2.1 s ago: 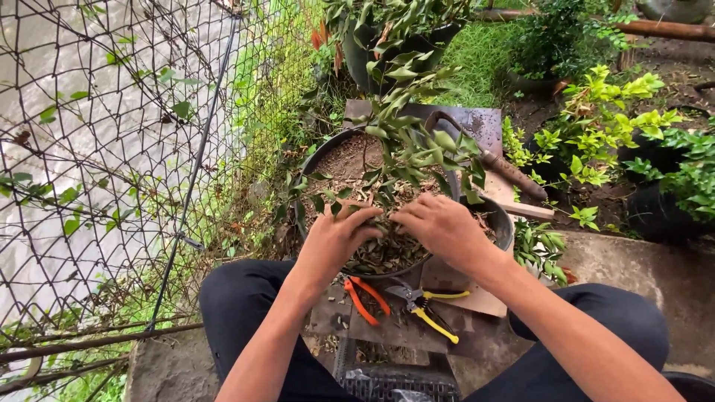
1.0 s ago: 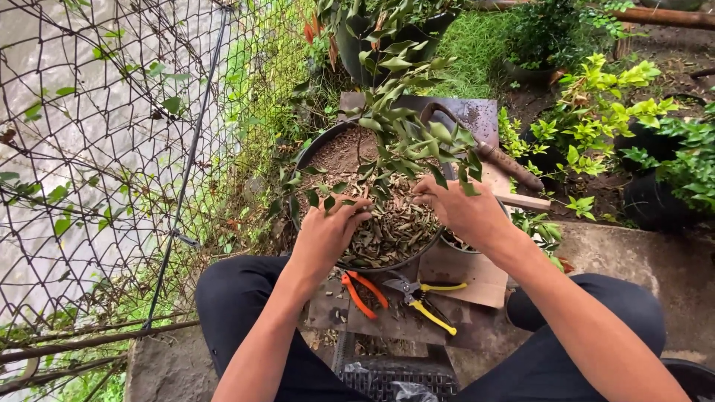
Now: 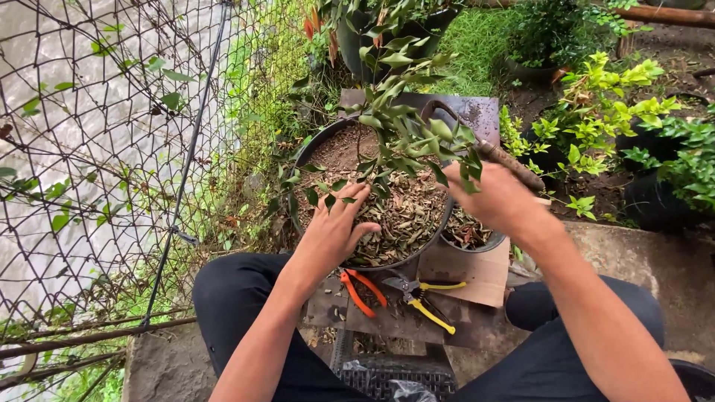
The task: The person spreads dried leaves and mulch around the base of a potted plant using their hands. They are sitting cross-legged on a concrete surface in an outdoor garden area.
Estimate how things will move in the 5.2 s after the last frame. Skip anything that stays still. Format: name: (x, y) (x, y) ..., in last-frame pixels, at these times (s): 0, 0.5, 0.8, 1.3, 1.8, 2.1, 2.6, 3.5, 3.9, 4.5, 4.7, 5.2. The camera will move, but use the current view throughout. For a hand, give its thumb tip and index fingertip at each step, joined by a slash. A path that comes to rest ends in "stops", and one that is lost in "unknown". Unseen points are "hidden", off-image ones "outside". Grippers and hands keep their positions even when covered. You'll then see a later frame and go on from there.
pile of dried leaf mulch: (393, 223) (383, 228) (377, 233) (376, 227) (377, 227) (378, 230) (371, 226) (369, 229) (365, 227) (370, 220) (370, 227) (371, 226)
left hand: (378, 226)/(367, 190) (361, 228)/(346, 191) (367, 228)/(364, 197) (363, 262)/(354, 200) (356, 231)/(350, 194) (372, 247)/(367, 191) (354, 236)/(341, 200) (360, 234)/(351, 202) (348, 248)/(339, 204) (378, 243)/(357, 178) (369, 241)/(360, 198) (367, 228)/(352, 194)
right hand: (447, 185)/(447, 182) (394, 212)/(394, 192) (390, 215)/(383, 195) (382, 248)/(384, 197) (389, 221)/(389, 187) (392, 237)/(387, 200) (389, 232)/(384, 187) (376, 230)/(373, 199) (387, 232)/(379, 198) (371, 225)/(385, 189) (376, 228)/(380, 200) (391, 219)/(382, 196)

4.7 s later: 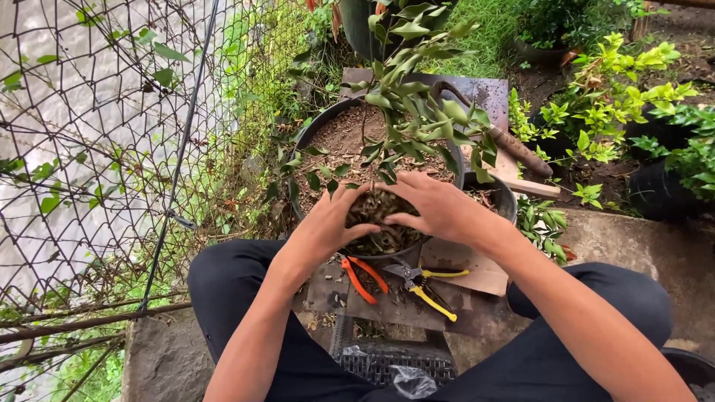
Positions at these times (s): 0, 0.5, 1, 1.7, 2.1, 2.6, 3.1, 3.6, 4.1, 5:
left hand: (376, 230)/(368, 185) (374, 217)/(359, 181) (371, 223)/(356, 180) (368, 227)/(369, 183) (363, 212)/(365, 169) (383, 227)/(376, 178) (372, 210)/(355, 181) (370, 230)/(355, 168) (354, 242)/(348, 190) (383, 247)/(375, 176)
right hand: (385, 217)/(389, 188) (399, 208)/(391, 184) (409, 224)/(401, 180) (398, 213)/(391, 187) (404, 201)/(397, 183) (391, 218)/(384, 183) (402, 213)/(406, 178) (392, 212)/(394, 167) (409, 235)/(397, 183) (404, 232)/(398, 177)

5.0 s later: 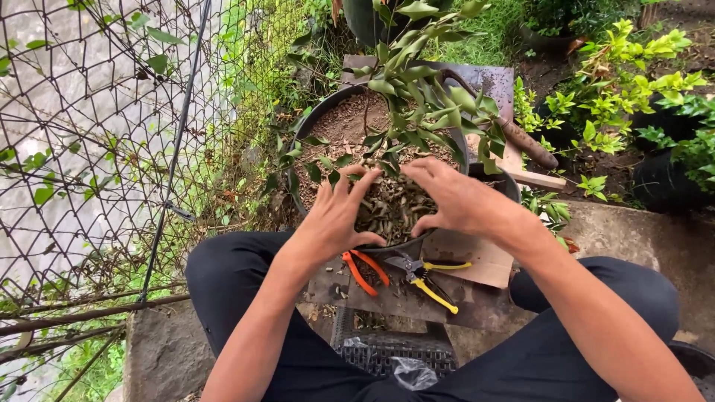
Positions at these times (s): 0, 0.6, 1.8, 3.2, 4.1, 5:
left hand: (384, 242)/(377, 168) (369, 207)/(373, 169) (362, 194)/(368, 173) (357, 188)/(367, 170) (364, 192)/(364, 177) (372, 201)/(358, 176)
right hand: (406, 227)/(400, 170) (403, 202)/(397, 179) (423, 184)/(405, 164) (410, 188)/(402, 179) (406, 193)/(402, 177) (490, 153)/(485, 159)

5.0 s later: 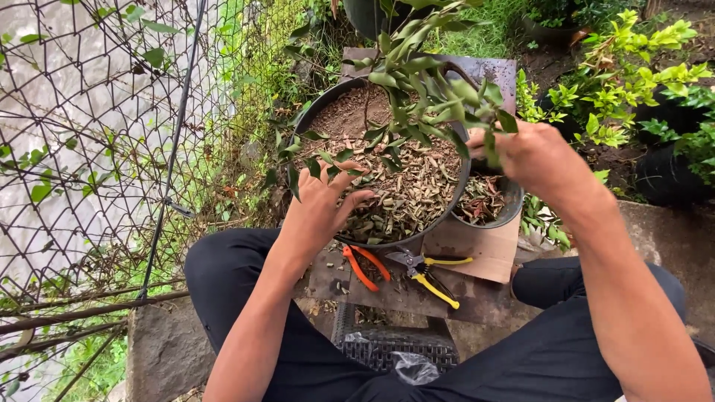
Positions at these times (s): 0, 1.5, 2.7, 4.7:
pile of dried leaf mulch: (393, 203) (381, 205) (391, 207) (372, 206)
left hand: (372, 197)/(357, 171) (351, 170)/(348, 156) (364, 193)/(357, 180) (328, 166)/(332, 162)
right hand: (492, 147)/(487, 153) (413, 171)/(403, 156) (423, 189)/(419, 166) (421, 193)/(422, 183)

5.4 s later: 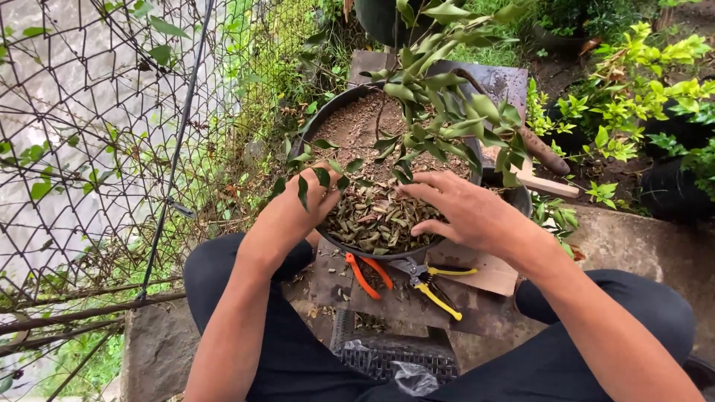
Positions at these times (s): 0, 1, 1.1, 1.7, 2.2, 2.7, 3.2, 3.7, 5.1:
pile of dried leaf mulch: (377, 217) (395, 214) (395, 216) (394, 218) stops
left hand: (336, 195)/(334, 184) (373, 209)/(383, 178) (374, 205)/(383, 173) (379, 240)/(379, 190) (389, 216)/(383, 178) (383, 209)/(391, 182) (384, 223)/(390, 178) (384, 211)/(389, 181) (380, 204)/(390, 178)
right hand: (405, 229)/(403, 185) (418, 197)/(405, 182) (420, 191)/(411, 180) (411, 235)/(403, 182) (419, 212)/(405, 185) (423, 201)/(411, 176) (410, 214)/(402, 187) (428, 200)/(415, 179) (421, 200)/(410, 186)

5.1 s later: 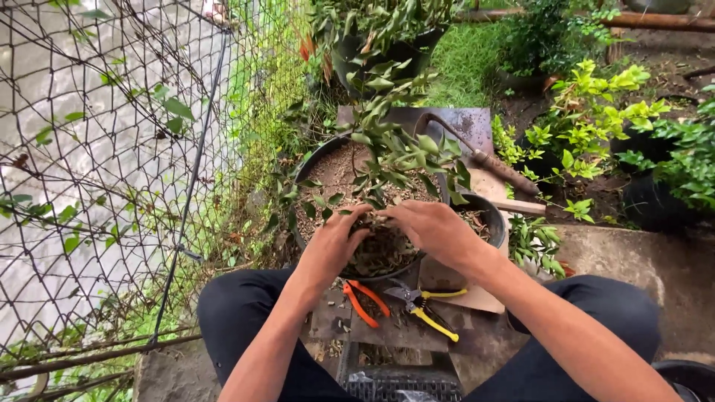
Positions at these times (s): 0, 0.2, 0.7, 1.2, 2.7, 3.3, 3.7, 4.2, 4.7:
left hand: (363, 229)/(369, 205) (370, 222)/(376, 209) (369, 233)/(373, 209) (372, 221)/(365, 196) (370, 238)/(365, 204) (359, 239)/(360, 210) (359, 229)/(355, 212) (363, 225)/(365, 213) (374, 233)/(370, 206)
right hand: (395, 221)/(385, 210) (400, 214)/(391, 206) (397, 220)/(392, 208) (387, 199)/(390, 190) (390, 229)/(384, 204) (394, 231)/(390, 213) (412, 213)/(402, 198) (385, 229)/(392, 208) (400, 215)/(403, 208)

